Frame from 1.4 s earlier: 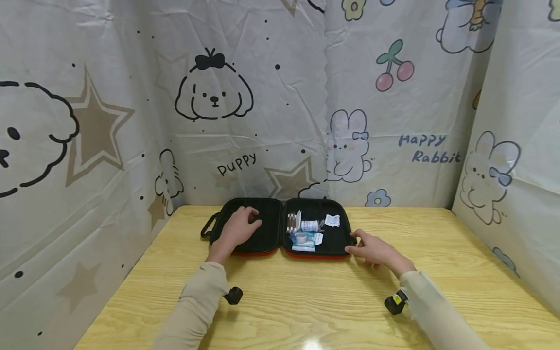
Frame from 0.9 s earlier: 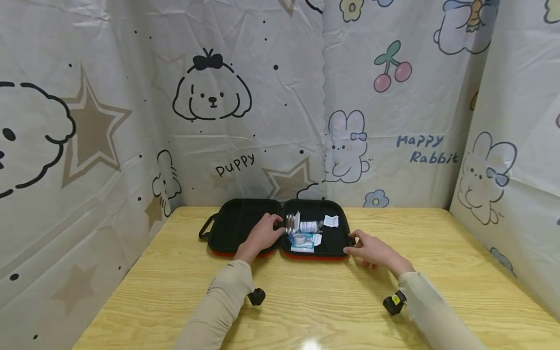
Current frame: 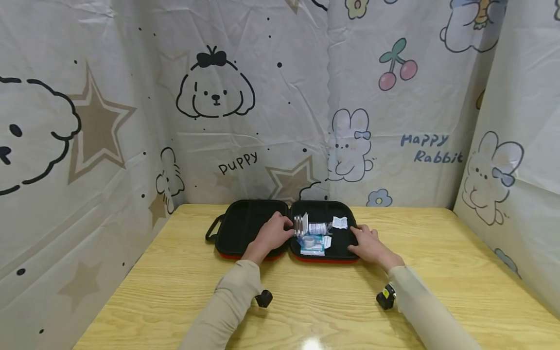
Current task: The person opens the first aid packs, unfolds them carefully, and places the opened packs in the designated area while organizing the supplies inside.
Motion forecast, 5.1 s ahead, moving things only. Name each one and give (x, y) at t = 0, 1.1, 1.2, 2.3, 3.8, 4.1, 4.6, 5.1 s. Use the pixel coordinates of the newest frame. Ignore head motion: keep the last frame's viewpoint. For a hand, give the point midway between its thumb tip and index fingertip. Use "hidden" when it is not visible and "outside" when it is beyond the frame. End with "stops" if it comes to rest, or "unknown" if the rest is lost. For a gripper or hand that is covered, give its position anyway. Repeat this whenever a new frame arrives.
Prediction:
long flat white packet: (305, 222) (306, 219) (307, 219) (269, 218) (227, 239) (237, 244) (262, 247) (262, 247)
left hand: (293, 228) (306, 225) (305, 223) (259, 213) (220, 232) (229, 236) (245, 232) (246, 228)

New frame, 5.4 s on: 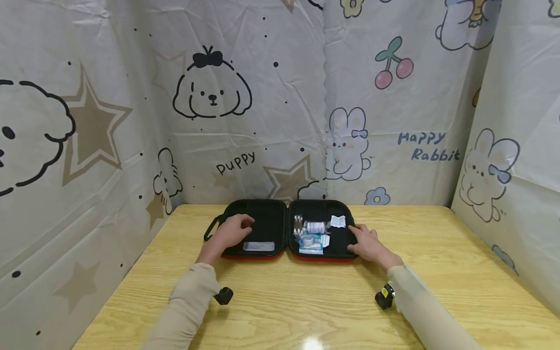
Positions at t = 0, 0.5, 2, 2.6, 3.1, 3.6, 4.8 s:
small wrapped tape roll: (307, 241) (307, 241) (279, 227) (249, 224) (231, 225) (226, 231) (258, 234)
left hand: (253, 224) (292, 226) (283, 226) (253, 223) (234, 224) (231, 229) (248, 213)

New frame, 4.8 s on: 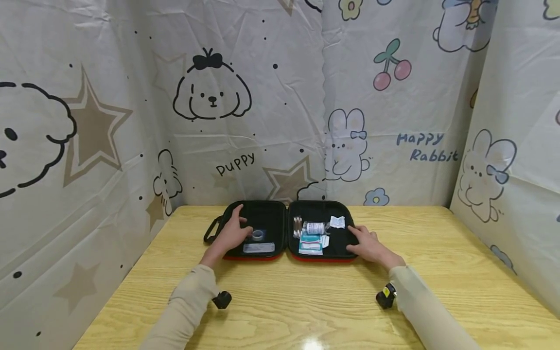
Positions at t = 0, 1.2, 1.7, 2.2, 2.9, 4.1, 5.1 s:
wrapped white gauze roll: (315, 228) (315, 228) (315, 228) (316, 229) (289, 214) (230, 221) (246, 221)
left hand: (247, 214) (296, 215) (308, 220) (312, 225) (286, 213) (228, 218) (244, 218)

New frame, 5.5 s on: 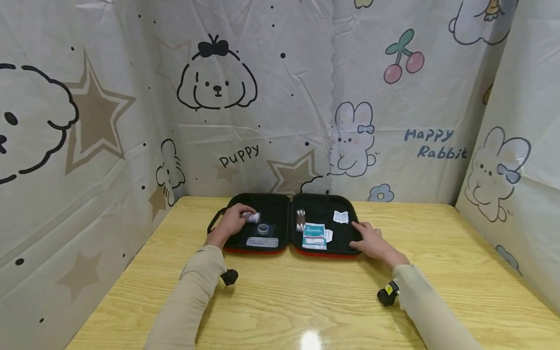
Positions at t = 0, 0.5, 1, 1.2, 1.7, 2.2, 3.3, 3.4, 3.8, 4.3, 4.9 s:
wrapped white gauze roll: (251, 217) (241, 213) (248, 216) (251, 216) (247, 216) (240, 218) (258, 218) (256, 221) (250, 226) (258, 226) (258, 226)
left hand: (249, 215) (240, 209) (245, 212) (249, 213) (245, 212) (239, 212) (249, 207) (247, 208) (246, 212) (250, 210) (261, 202)

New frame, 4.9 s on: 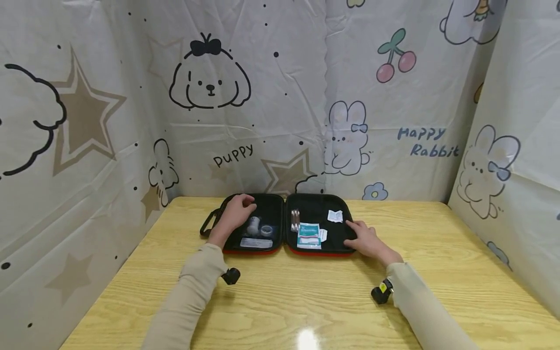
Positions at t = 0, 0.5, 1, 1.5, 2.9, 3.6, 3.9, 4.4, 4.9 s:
pack of brown cotton swabs: (295, 221) (295, 221) (296, 219) (298, 222) (229, 202) (232, 214) (230, 212) (233, 213) (261, 211)
left hand: (255, 202) (285, 206) (297, 220) (300, 228) (219, 197) (220, 208) (217, 205) (223, 205) (246, 204)

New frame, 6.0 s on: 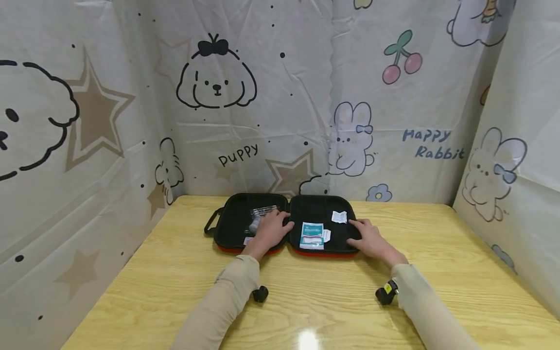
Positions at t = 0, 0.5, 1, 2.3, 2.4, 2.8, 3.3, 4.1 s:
teal and white flat packets: (312, 236) (312, 236) (312, 236) (322, 221) (326, 219) (341, 217) (348, 224) (335, 237)
right hand: (345, 229) (340, 220) (326, 220) (328, 212) (332, 210) (346, 207) (352, 214) (335, 229)

